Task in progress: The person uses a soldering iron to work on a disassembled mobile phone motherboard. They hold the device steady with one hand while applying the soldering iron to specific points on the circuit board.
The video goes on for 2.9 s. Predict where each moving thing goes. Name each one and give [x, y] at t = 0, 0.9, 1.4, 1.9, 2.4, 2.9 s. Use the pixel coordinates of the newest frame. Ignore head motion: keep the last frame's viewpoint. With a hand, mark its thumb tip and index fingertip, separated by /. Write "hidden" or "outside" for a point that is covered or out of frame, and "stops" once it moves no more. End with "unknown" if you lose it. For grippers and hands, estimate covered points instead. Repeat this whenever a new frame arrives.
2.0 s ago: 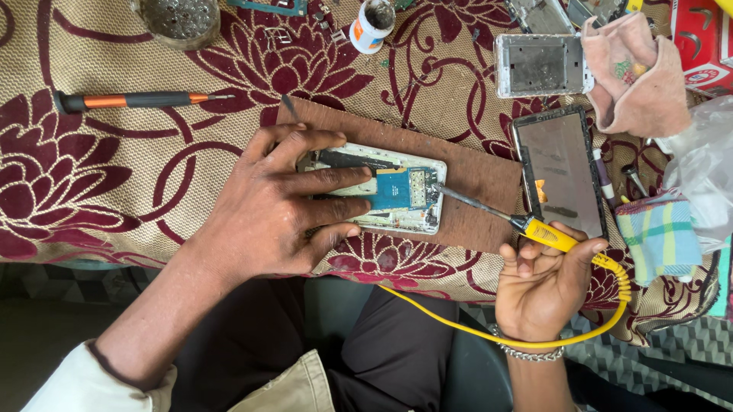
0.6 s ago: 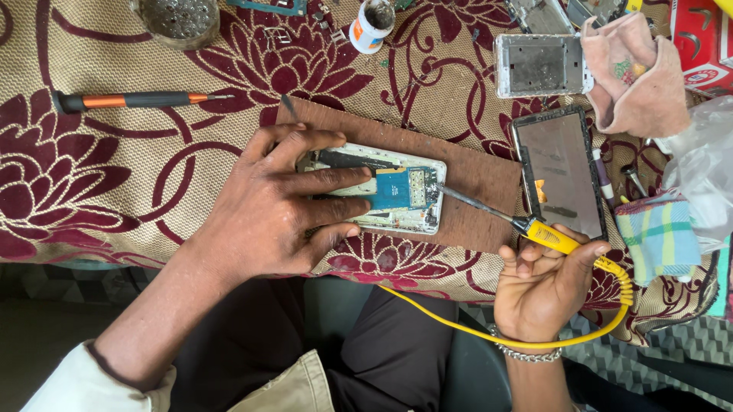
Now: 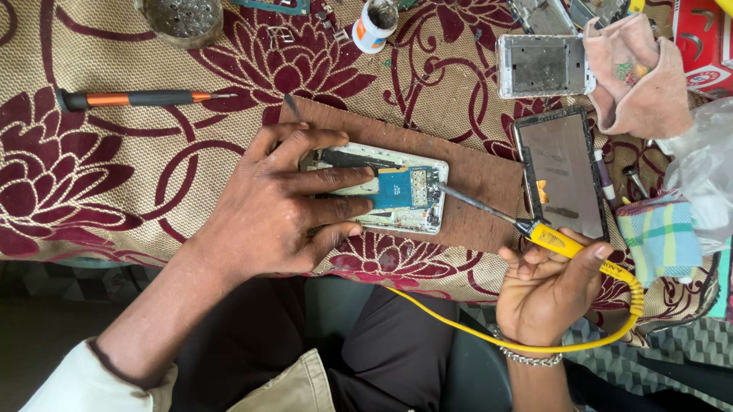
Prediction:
right hand: [611, 257]/[565, 236] [603, 251]/[557, 241] [601, 251]/[558, 237] [602, 250]/[557, 234] [600, 250]/[554, 227] [604, 252]/[555, 224]

